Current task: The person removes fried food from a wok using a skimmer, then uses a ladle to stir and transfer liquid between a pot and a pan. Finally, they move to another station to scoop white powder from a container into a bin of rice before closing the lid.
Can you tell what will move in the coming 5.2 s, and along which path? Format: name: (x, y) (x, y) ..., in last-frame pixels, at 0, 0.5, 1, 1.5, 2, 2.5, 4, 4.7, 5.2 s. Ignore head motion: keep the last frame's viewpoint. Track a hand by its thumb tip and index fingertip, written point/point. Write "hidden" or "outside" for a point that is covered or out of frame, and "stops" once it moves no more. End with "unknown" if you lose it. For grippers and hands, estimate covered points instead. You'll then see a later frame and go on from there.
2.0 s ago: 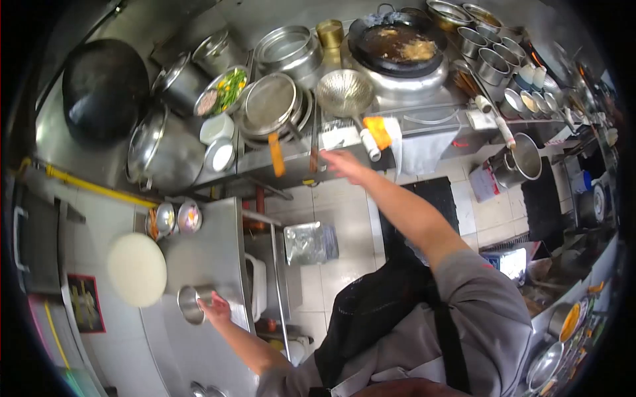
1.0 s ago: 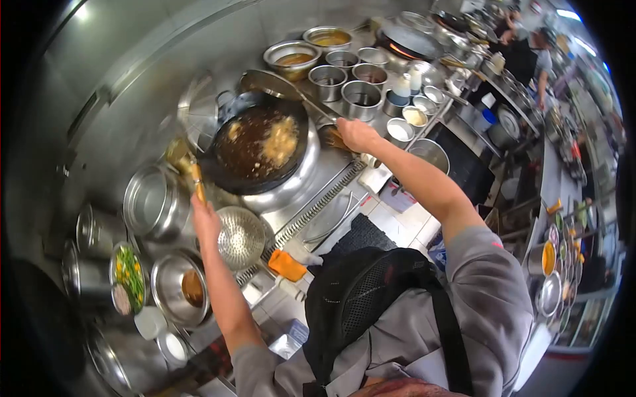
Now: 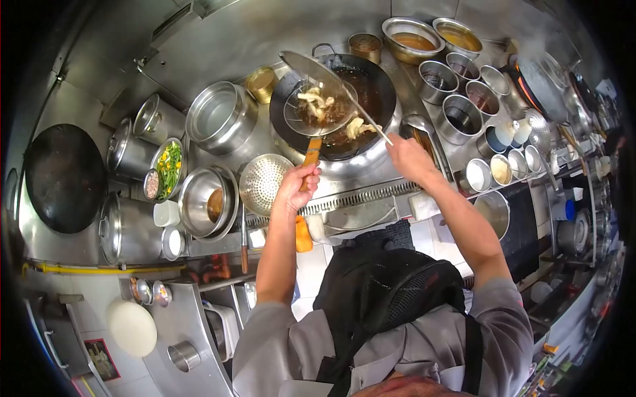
wire skimmer with wooden handle: (318, 111) (276, 85) (270, 75) (267, 76) (271, 91) (319, 92) (304, 44) (297, 53) (303, 61)
fine mesh strainer with metal handle: (313, 71) (346, 90) (331, 110) (316, 122) (326, 99) (332, 52) (375, 41) (350, 86) (361, 47)
bunch of fried food strips: (316, 102) (281, 78) (278, 69) (280, 69) (280, 86) (341, 82) (292, 49) (283, 59) (289, 70)
left hand: (312, 165)/(318, 163) (280, 149)/(280, 147) (275, 138)/(274, 136) (271, 140)/(275, 134) (288, 150)/(285, 149) (331, 156)/(329, 154) (321, 124)/(320, 118) (318, 125)/(318, 120) (324, 134)/(324, 128)
right hand: (391, 143)/(393, 143) (415, 149)/(413, 154) (402, 164)/(399, 173) (403, 158)/(401, 166) (408, 154)/(405, 163) (409, 139)/(413, 142) (431, 91)/(431, 96) (411, 130)/(409, 139) (412, 103)/(408, 109)

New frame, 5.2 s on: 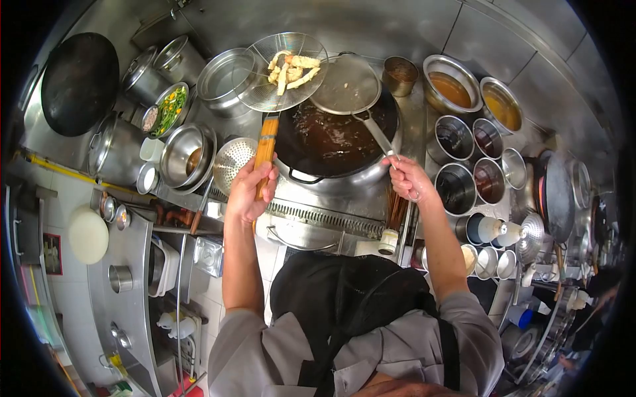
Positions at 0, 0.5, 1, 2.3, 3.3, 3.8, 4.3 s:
wire skimmer with wooden handle: (281, 78) (288, 88) (247, 66) (261, 106) (485, 292) (549, 332) (575, 317)
fine mesh strainer with metal handle: (345, 85) (403, 32) (374, 22) (155, 199) hidden hidden hidden
bunch of fried food strips: (292, 71) (301, 81) (258, 56) (276, 105) (497, 291) (550, 335) (573, 321)
left hand: (267, 163)/(274, 156) (274, 173)/(281, 166) (247, 140)/(260, 133) (243, 170)/(247, 175) (386, 313)/(394, 308) (500, 342)/(501, 342) (550, 324)/(549, 323)
right hand: (394, 160)/(386, 164) (420, 105)/(418, 109) (408, 98)/(403, 101) (235, 162)/(234, 177) (368, 376)/(364, 375) outside outside

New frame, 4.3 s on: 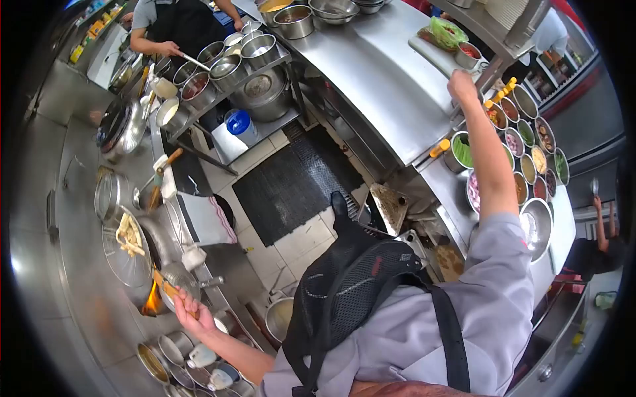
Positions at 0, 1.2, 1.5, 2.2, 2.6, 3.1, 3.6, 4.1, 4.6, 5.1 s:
wire skimmer with wooden handle: (127, 250) (112, 168) (122, 168) (148, 148) (162, 138) (146, 129) (145, 128) (151, 123) (134, 130) (147, 139)
bunch of fried food strips: (130, 236) (124, 170) (137, 165) (165, 143) (177, 138) (152, 139) (146, 138) (153, 127) (134, 137) (154, 149)
metal tongs: hidden hidden (235, 94) (165, 119) (179, 104) (262, 5) outside outside outside (154, 101)
fried food piece: hidden hidden hidden (157, 124) (168, 106) (253, 3) outside outside hidden hidden
left hand: (174, 297)/(175, 287) (141, 194)/(144, 191) (152, 202)/(154, 200) (168, 199)/(172, 196) (173, 191)/(178, 188) (173, 159)/(175, 159) (169, 138)/(172, 135) (173, 130)/(175, 128) (177, 132)/(174, 132) (193, 141)/(194, 144)
right hand: (454, 79)/(454, 78) (416, 43)/(414, 43) (242, 95)/(245, 99) (169, 119)/(169, 113) (185, 104)/(183, 97) (266, 8)/(268, 3) outside outside outside (159, 92)/(154, 92)

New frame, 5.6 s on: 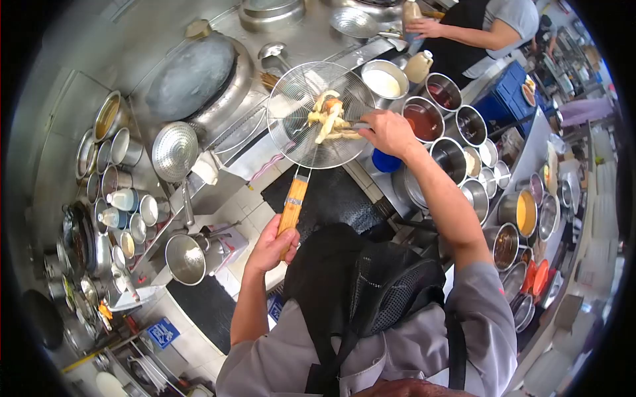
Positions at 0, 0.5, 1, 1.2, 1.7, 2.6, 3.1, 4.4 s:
wire skimmer with wooden handle: (318, 121) (354, 122) (338, 67) (326, 16) (338, 4) outside (285, 20) (222, 99)
bunch of fried food strips: (330, 117) (361, 121) (346, 67) (333, 21) (336, 13) (360, 29) stops
metal tongs: (356, 127) (384, 108) (442, 109) (452, 141) (464, 153) (510, 203) (562, 234) hidden
fried food piece: hidden (375, 109) (419, 88) (433, 117) (461, 134) (517, 188) (568, 225) hidden
left hand: (295, 230)/(296, 223) (320, 220)/(322, 213) (321, 154)/(326, 151) (317, 87)/(319, 86) (336, 40)/(333, 39) (336, 40)/(335, 40) (312, 53)/(316, 61) (283, 167)/(287, 179)
right hand: (363, 131)/(370, 126) (398, 117)/(399, 114) (445, 120)/(449, 110) (454, 149)/(456, 142) (464, 161)/(466, 161) (506, 212)/(505, 213) (558, 237)/(556, 240) (563, 224)/(561, 222)

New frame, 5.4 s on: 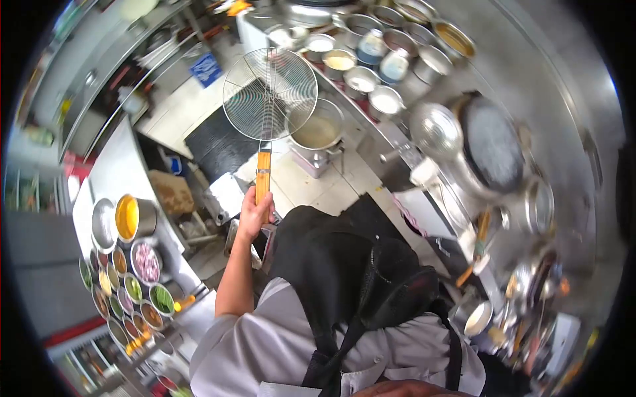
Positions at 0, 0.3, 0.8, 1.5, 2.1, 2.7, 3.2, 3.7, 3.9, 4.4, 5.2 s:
wire skimmer with wooden handle: (269, 100) (197, 119) (173, 81) outside outside outside outside outside outside outside hidden
metal tongs: hidden (323, 155) (279, 118) (225, 50) (213, 74) (203, 97) (125, 216) (131, 338) hidden hidden hidden
left hand: (270, 195)/(268, 196) (227, 188)/(228, 191) (181, 124)/(181, 128) (183, 9)/(184, 12) outside (200, 15)/(199, 20) (222, 55)/(218, 52) (238, 76)/(234, 74) (237, 80)/(231, 78) (238, 109)/(234, 105) (344, 189)/(345, 187)
right hand: (382, 241)/(383, 242) (329, 164)/(328, 162) (281, 126)/(286, 130) (226, 53)/(229, 57) (245, 68)/(248, 75) (194, 94)/(198, 105) (128, 195)/(129, 214) (135, 326)/(133, 330) (158, 352)/(154, 358) (64, 312)/(62, 312) (424, 277)/(434, 283)

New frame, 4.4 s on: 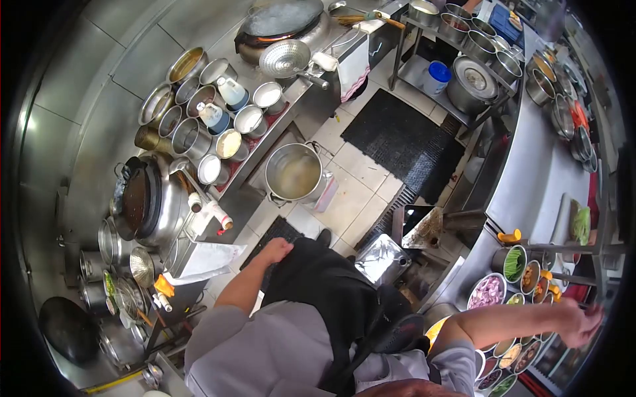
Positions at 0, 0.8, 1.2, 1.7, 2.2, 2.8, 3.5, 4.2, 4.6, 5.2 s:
steel ladle with wooden grip: hidden (339, 6) (339, 6) (339, 2) outside (286, 1) (284, 3) (240, 19) (219, 41) (205, 57)
left hand: (291, 245)/(287, 253) (359, 112)/(356, 115) (338, 11)/(343, 17) (313, 14)/(320, 16) (314, 16)/(319, 19) (358, 52)/(361, 59) (368, 110)/(372, 113) (370, 116)/(373, 115) (370, 122)/(374, 122) (371, 123)/(375, 122)

